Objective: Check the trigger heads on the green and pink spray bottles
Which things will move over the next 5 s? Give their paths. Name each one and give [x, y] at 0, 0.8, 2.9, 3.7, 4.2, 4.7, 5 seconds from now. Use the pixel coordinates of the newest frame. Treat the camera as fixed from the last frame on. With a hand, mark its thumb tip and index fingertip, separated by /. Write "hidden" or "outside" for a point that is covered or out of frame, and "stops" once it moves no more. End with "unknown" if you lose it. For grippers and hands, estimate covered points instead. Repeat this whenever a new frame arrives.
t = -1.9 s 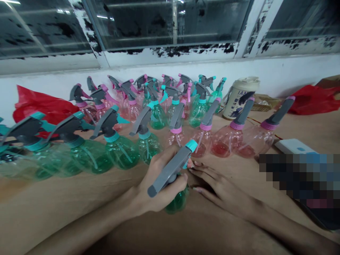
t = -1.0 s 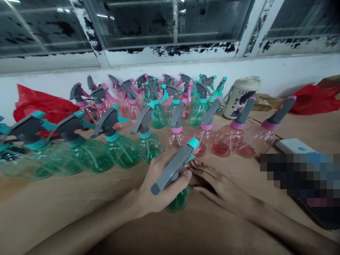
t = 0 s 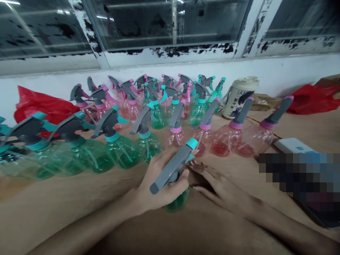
green spray bottle with grey trigger head: [176, 184] [175, 183] hidden outside stops
green spray bottle with grey trigger head: [14, 158] [14, 158] [14, 158] [10, 175] [1, 244] [149, 206] [167, 206]
left hand: [185, 171]/[186, 170] [193, 184]/[187, 153] unknown
right hand: [199, 189]/[192, 166] [199, 187]/[191, 166] [109, 218]/[105, 200] [113, 232]/[112, 209] [119, 237]/[121, 210] [152, 249]/[151, 184] [171, 244]/[165, 182]

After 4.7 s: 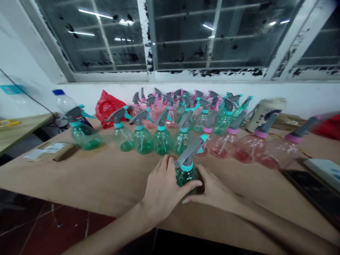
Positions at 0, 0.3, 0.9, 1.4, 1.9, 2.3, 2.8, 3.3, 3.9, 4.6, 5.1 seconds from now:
green spray bottle with grey trigger head: [186, 173] [201, 173] [200, 168] [205, 160] [204, 157] [203, 159] [204, 157] [204, 157] [201, 158] stops
left hand: [199, 183]/[179, 163] [214, 175]/[209, 148] [212, 156]/[215, 148] [208, 151]/[211, 152] [207, 151]/[212, 151] [208, 151]/[214, 147] [210, 152]/[215, 146] [209, 151]/[213, 147] [207, 153]/[213, 151] [208, 152]/[211, 151] [207, 155]/[214, 151]
right hand: [186, 203]/[186, 162] [200, 202]/[196, 163] [202, 199]/[198, 157] [212, 190]/[207, 164] [213, 186]/[207, 165] [213, 183]/[206, 165] [214, 183]/[207, 163] [214, 183]/[209, 161] [214, 184]/[209, 164] stops

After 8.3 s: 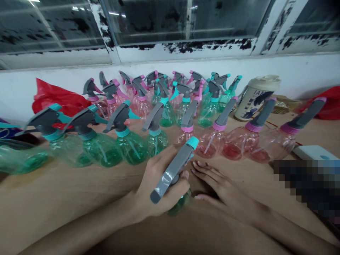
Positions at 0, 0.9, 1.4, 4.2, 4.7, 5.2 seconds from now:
green spray bottle with grey trigger head: [176, 189] [176, 189] [173, 190] [41, 154] [33, 148] [33, 148]
green spray bottle with grey trigger head: [64, 144] [64, 144] [64, 144] [64, 144] [65, 154] [58, 177]
left hand: [183, 173]/[189, 172] [185, 174]/[188, 176] [182, 176]/[186, 176] [16, 155]/[6, 147] [59, 152]/[49, 142] [60, 175]/[43, 174]
right hand: [199, 197]/[192, 169] [200, 197]/[192, 169] [200, 198]/[192, 170] [65, 197]/[76, 177] outside/[72, 229] outside/[114, 232]

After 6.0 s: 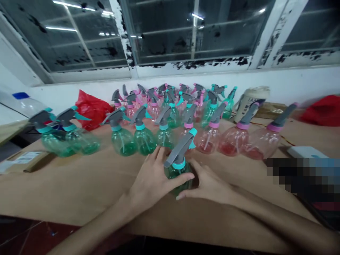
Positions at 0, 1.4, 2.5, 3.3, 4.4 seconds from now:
green spray bottle with grey trigger head: [179, 173] [176, 162] [178, 161] stops
left hand: [190, 175]/[176, 157] [183, 151]/[188, 147] [184, 153]/[189, 148] [184, 152]/[192, 143] [183, 153]/[187, 147]
right hand: [181, 199]/[179, 162] [200, 180]/[195, 163] stops

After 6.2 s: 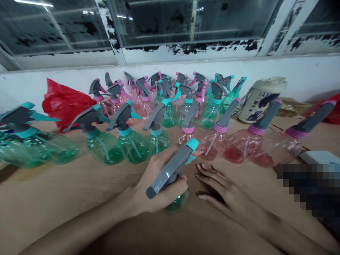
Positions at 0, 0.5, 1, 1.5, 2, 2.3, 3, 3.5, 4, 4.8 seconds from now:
green spray bottle with grey trigger head: [174, 186] [173, 185] [175, 185] [174, 185] [175, 185] [175, 185] [173, 189] [48, 211] [56, 182] [64, 152]
left hand: [181, 177]/[187, 170] [181, 174]/[191, 164] [181, 175]/[189, 162] [182, 173]/[186, 170] [186, 172]/[195, 159] [189, 173]/[198, 154] [184, 192]/[182, 160] [52, 203]/[63, 186] unknown

